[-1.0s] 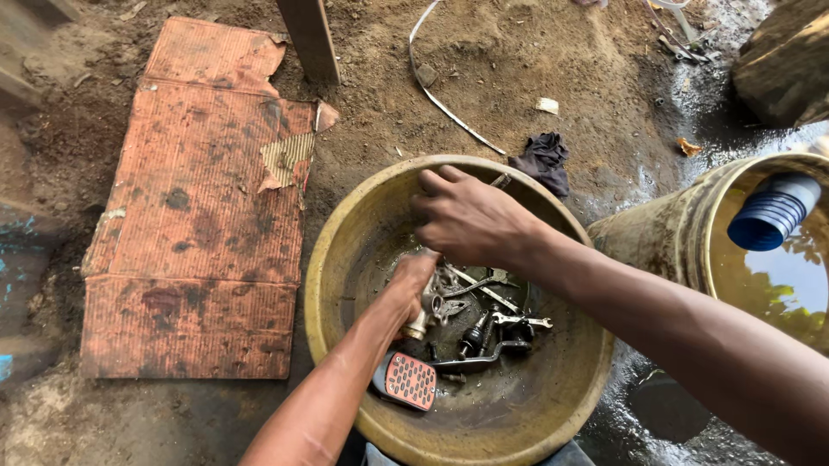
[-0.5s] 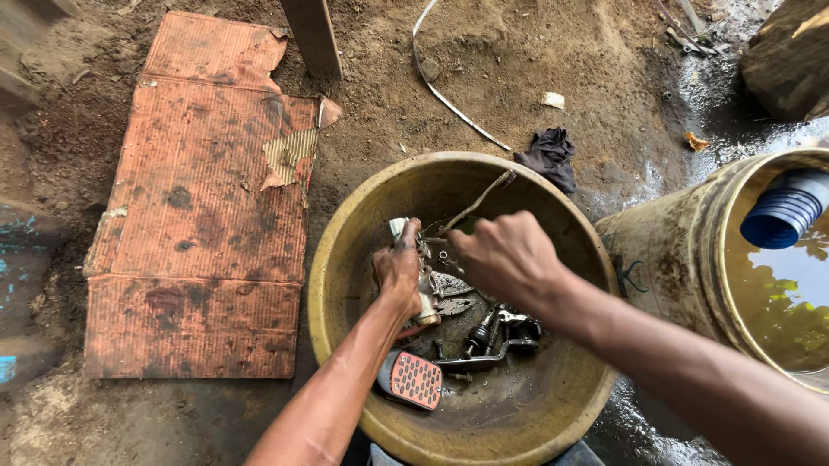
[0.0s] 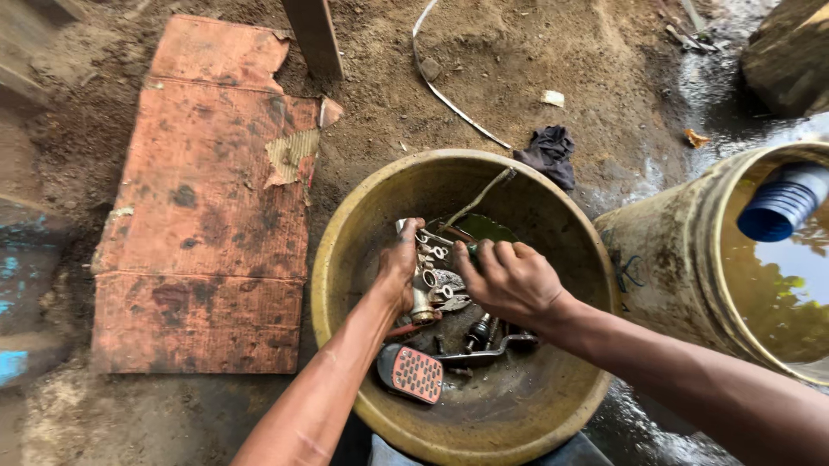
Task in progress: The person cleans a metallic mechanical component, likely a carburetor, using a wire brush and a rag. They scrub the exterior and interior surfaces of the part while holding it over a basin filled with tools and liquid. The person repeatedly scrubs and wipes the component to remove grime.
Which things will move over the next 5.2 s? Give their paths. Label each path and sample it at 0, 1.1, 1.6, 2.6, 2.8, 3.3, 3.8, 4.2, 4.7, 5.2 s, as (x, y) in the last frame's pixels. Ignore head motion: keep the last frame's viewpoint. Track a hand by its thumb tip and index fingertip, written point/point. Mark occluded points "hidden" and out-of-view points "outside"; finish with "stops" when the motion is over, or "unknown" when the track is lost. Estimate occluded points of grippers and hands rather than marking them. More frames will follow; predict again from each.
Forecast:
silver metal cylinder component with ports: (420, 271) (417, 261) (416, 257) (414, 254) (415, 260) (416, 249) (414, 261) (428, 254) (401, 266) (400, 268)
green-handled screwdriver: (469, 247) (464, 246) (472, 241) (478, 246) (489, 249) (488, 237) (486, 241) (490, 247) (494, 242) (487, 242)
left hand: (411, 219)/(416, 239) (409, 212)/(404, 242) (414, 208)/(406, 244) (422, 205)/(424, 230) (428, 214)/(424, 240) (418, 193)/(414, 229) (419, 204)/(429, 231) (417, 204)/(428, 218) (425, 211)/(437, 231) (437, 224)/(431, 245)
right hand: (476, 265)/(465, 241) (460, 248)/(460, 238) (467, 243)/(465, 251) (468, 259)/(475, 259) (482, 240)/(483, 260) (480, 257)/(478, 255) (477, 249)/(476, 236) (477, 249)/(473, 245) (487, 252)/(470, 218) (509, 241)/(477, 220)

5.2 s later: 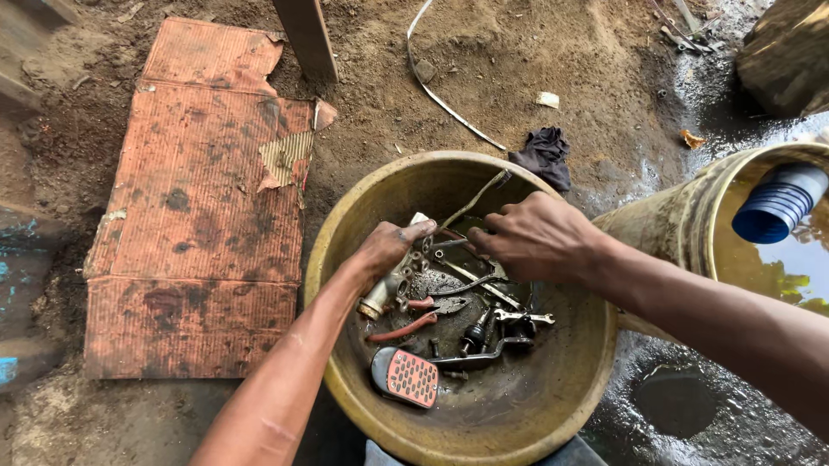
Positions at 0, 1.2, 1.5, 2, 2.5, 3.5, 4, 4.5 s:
silver metal cylinder component with ports: (395, 269) (412, 265) (409, 264) (413, 264) (424, 275) (428, 280) (421, 277) (421, 286)
green-handled screwdriver: (470, 241) (504, 284) (504, 284) (504, 284) (504, 284) hidden hidden hidden
pliers with one red and one bare handle: (475, 276) (475, 276) (468, 260) (515, 241) (480, 191) (481, 215) (466, 219) (452, 222)
left hand: (431, 225)/(426, 246) (421, 213)/(424, 236) (417, 209)/(425, 230) (419, 208)/(436, 232) (444, 220)/(451, 243) (442, 230)/(446, 250) (441, 229)/(448, 242) (442, 223)/(460, 239)
right hand: (502, 242)/(470, 221) (515, 273)/(519, 265) (462, 289)/(480, 252) (514, 264)/(515, 253) (464, 223)/(488, 219) (465, 227)/(490, 229) (457, 234)/(477, 235) (447, 230)/(471, 227)

